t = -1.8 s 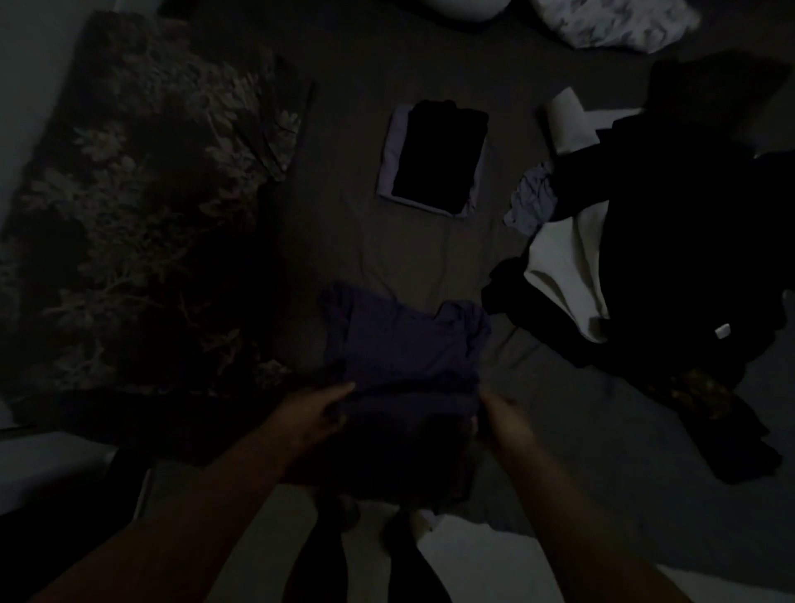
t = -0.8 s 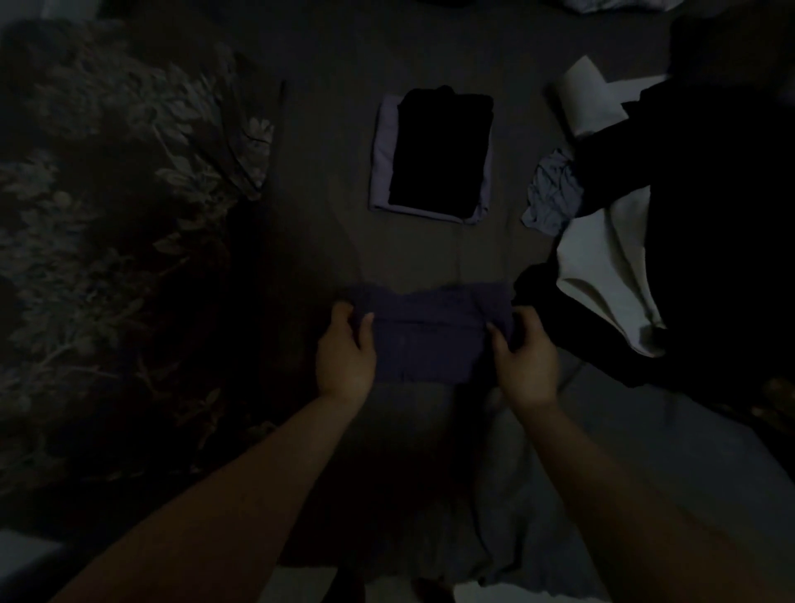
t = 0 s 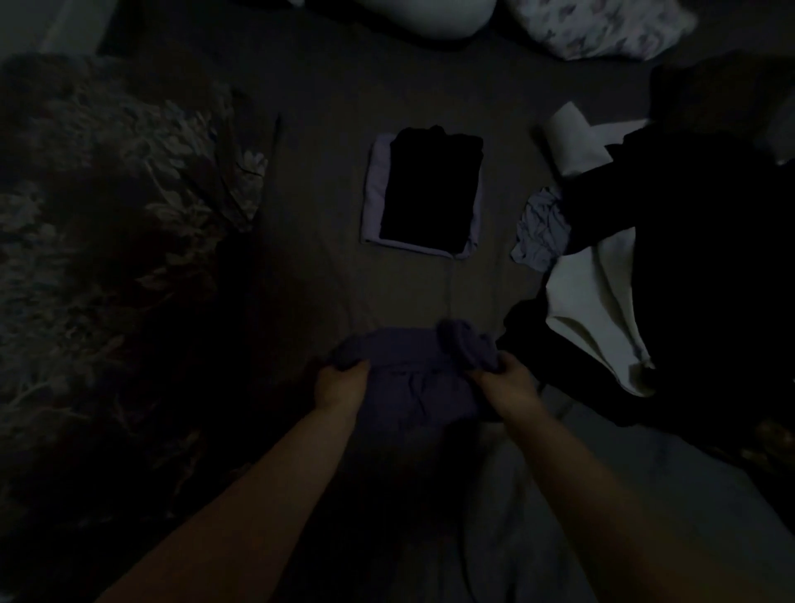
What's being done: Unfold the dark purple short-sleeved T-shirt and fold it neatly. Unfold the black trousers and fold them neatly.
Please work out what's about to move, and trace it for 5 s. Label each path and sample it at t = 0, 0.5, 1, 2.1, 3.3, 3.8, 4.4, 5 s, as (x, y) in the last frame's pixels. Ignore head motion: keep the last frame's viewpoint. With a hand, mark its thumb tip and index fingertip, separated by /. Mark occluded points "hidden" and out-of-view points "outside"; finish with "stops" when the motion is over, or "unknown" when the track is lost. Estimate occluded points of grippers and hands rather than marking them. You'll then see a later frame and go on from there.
dark purple T-shirt: (416, 377) (430, 153) (434, 166) (426, 166) stops
black long-sleeved top: (696, 255) (696, 255) (696, 255) (669, 341) (385, 464) (372, 501) (474, 538) (559, 486)
left hand: (368, 360)/(349, 364) (410, 222)/(417, 211) (410, 216)/(378, 195) (616, 331)/(654, 367) (298, 471)/(311, 454) (323, 446)/(313, 450) (378, 447)/(310, 448) (421, 446)/(260, 466)
right hand: (468, 372)/(471, 357) (455, 85)/(464, 69) (428, 167)/(448, 126) (655, 392)/(640, 379) (468, 446)/(483, 451) (388, 483)/(388, 457) outside/(578, 514) unknown

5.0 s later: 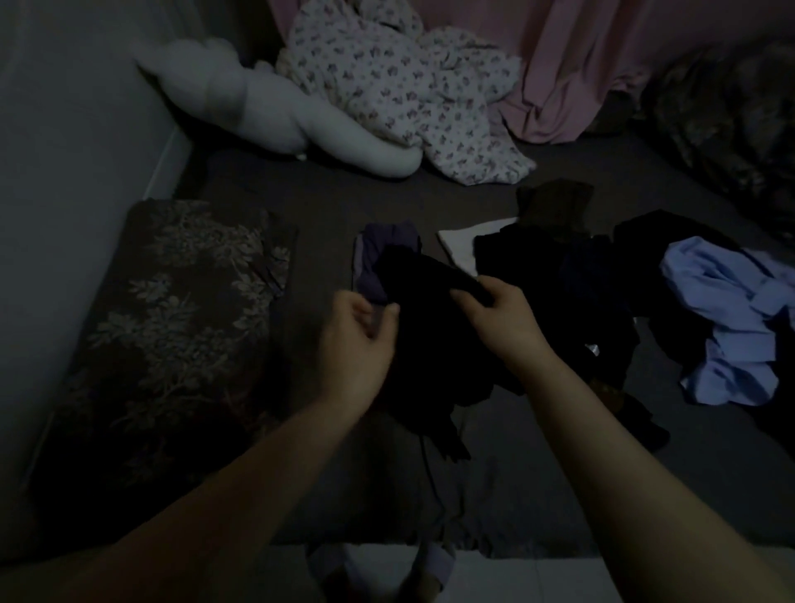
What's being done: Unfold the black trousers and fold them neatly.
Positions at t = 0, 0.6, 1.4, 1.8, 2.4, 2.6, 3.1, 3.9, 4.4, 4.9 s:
black long-sleeved top: (432, 342) (415, 295) (405, 293) (440, 339) (420, 350) (415, 339) (435, 363) (405, 369) (393, 351) (398, 355)
left hand: (395, 309)/(373, 311) (361, 292)/(373, 296) (325, 207)/(327, 223) (294, 320)/(298, 322) (327, 309)/(345, 251) (289, 277)/(308, 236) (290, 242)/(319, 249) (334, 257)/(333, 255) (341, 267)/(339, 261) (443, 361)/(438, 343)
right hand: (453, 289)/(446, 289) (480, 257)/(467, 282) (580, 241)/(564, 234) (617, 259)/(619, 271) (511, 377)/(516, 312) (537, 322)/(535, 330) (580, 286)/(572, 281) (495, 272)/(492, 267) (457, 270)/(459, 263) (503, 345)/(508, 341)

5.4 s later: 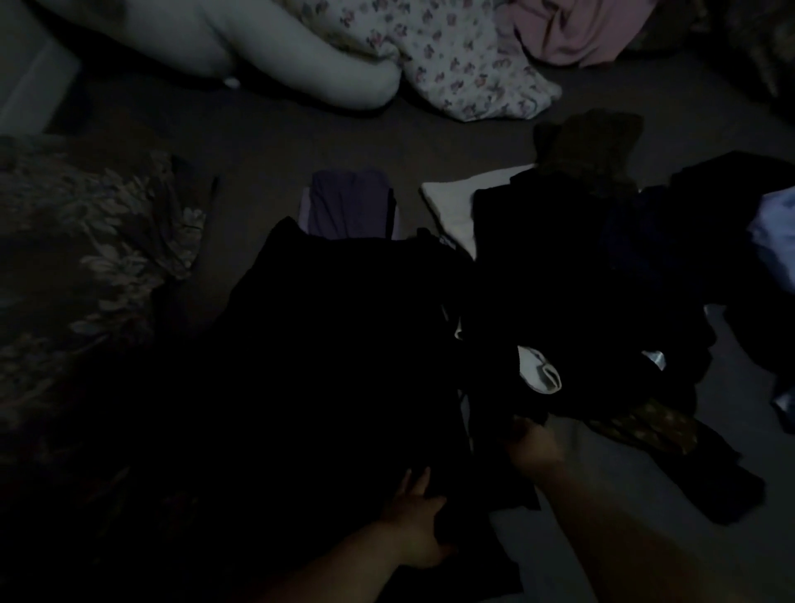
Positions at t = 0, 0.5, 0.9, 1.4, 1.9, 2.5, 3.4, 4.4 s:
black long-sleeved top: (348, 392) (352, 388) (363, 381) (363, 365) (347, 377) (313, 371) (344, 388) (350, 410)
left hand: (465, 541)/(459, 480) (324, 392)/(321, 369) (319, 408)/(274, 423) (360, 400)/(311, 403) (250, 416)/(226, 419) (205, 392)/(201, 372) (313, 281)/(331, 250) (286, 467)/(237, 436)
right hand: (501, 433)/(507, 424) (321, 356)/(319, 336) (428, 289)/(429, 259) (403, 262)/(410, 240) (347, 348)/(358, 339) (170, 350)/(183, 346) (338, 417)/(355, 410) (416, 452)/(423, 449)

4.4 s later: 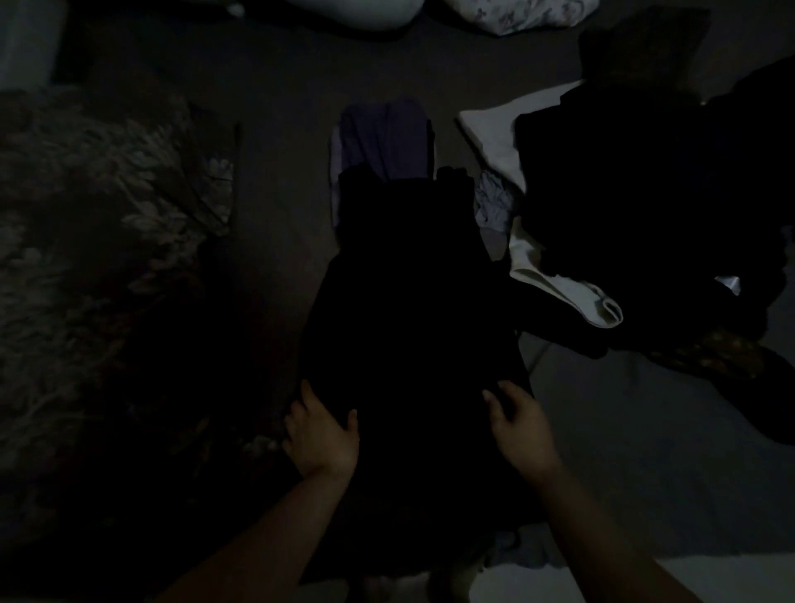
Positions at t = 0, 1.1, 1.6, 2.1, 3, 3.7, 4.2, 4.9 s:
black long-sleeved top: (410, 354) (417, 397) (412, 389) (423, 320) (414, 271) (428, 400) (425, 391) (422, 390)
left hand: (353, 411)/(302, 385) (309, 515)/(295, 507) (310, 497)/(300, 493) (311, 344)/(315, 330) (353, 301)/(367, 323) (344, 435)/(330, 417) (375, 348)/(354, 304) (368, 527)/(377, 439)
right hand: (484, 390)/(486, 388) (552, 494)/(561, 499) (523, 468)/(528, 465) (554, 313)/(540, 320) (454, 303)/(465, 304) (511, 409)/(539, 405) (500, 288)/(504, 297) (497, 501)/(470, 427)

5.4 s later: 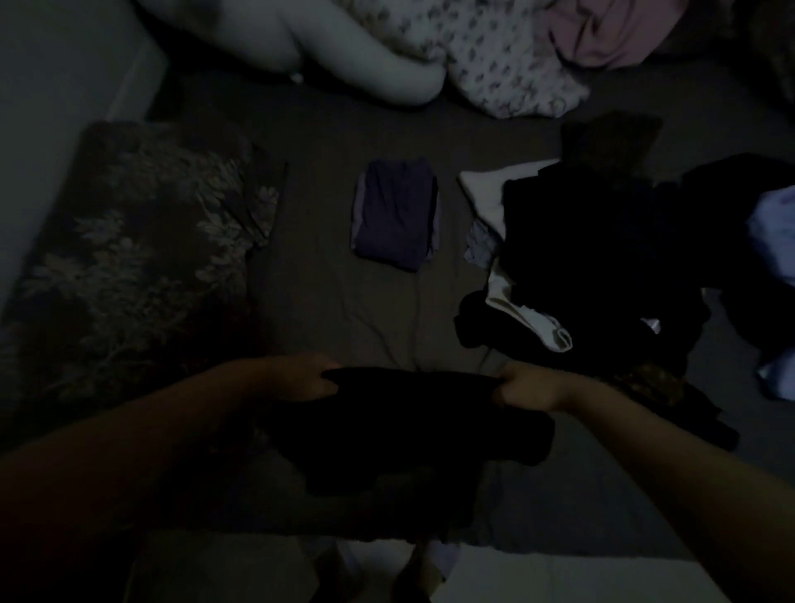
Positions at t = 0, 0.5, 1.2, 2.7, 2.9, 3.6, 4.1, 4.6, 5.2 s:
black long-sleeved top: (410, 420) (392, 393) (353, 374) (337, 372) (349, 359) (370, 316) (371, 397) (404, 213) (401, 194)
left hand: (331, 388)/(336, 395) (324, 329)/(313, 315) (398, 388)/(367, 366) (328, 336)/(325, 346) (334, 338)/(332, 344) (352, 330)/(351, 324) (352, 378)/(374, 394) (386, 189)/(396, 207) (378, 179)/(377, 190)
right hand: (494, 397)/(496, 413) (459, 331)/(467, 338) (372, 332)/(378, 323) (345, 343)/(357, 344) (362, 342)/(377, 338) (406, 355)/(406, 323) (379, 404)/(397, 393) (429, 207)/(431, 200) (424, 172)/(425, 160)

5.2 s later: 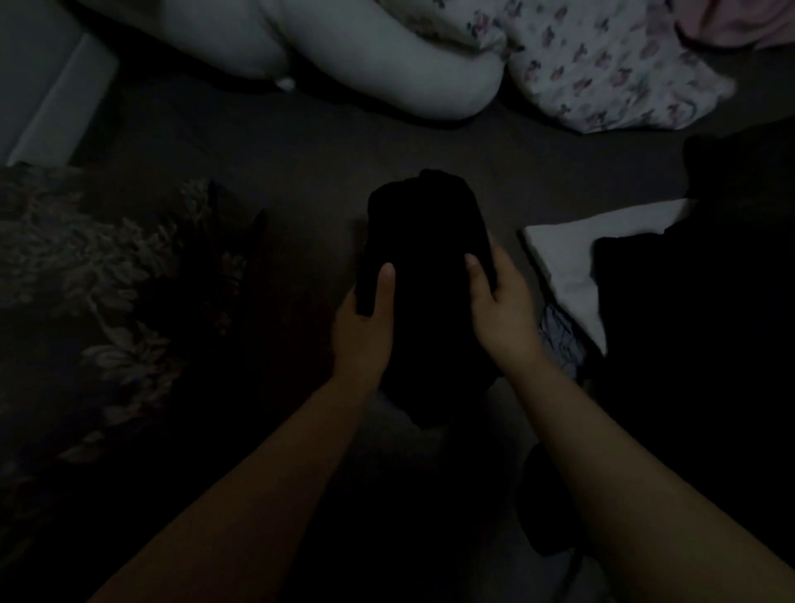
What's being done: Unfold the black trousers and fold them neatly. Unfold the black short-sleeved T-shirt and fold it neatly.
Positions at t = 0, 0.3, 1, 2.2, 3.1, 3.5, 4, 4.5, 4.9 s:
black long-sleeved top: (430, 296) (437, 270) (430, 294) (423, 293) stops
left hand: (389, 267)/(389, 276) (398, 250)/(399, 261) (431, 279)/(415, 244) outside outside outside outside outside outside
right hand: (472, 256)/(473, 228) (472, 237)/(493, 208) (436, 248)/(445, 215) outside outside outside outside outside outside

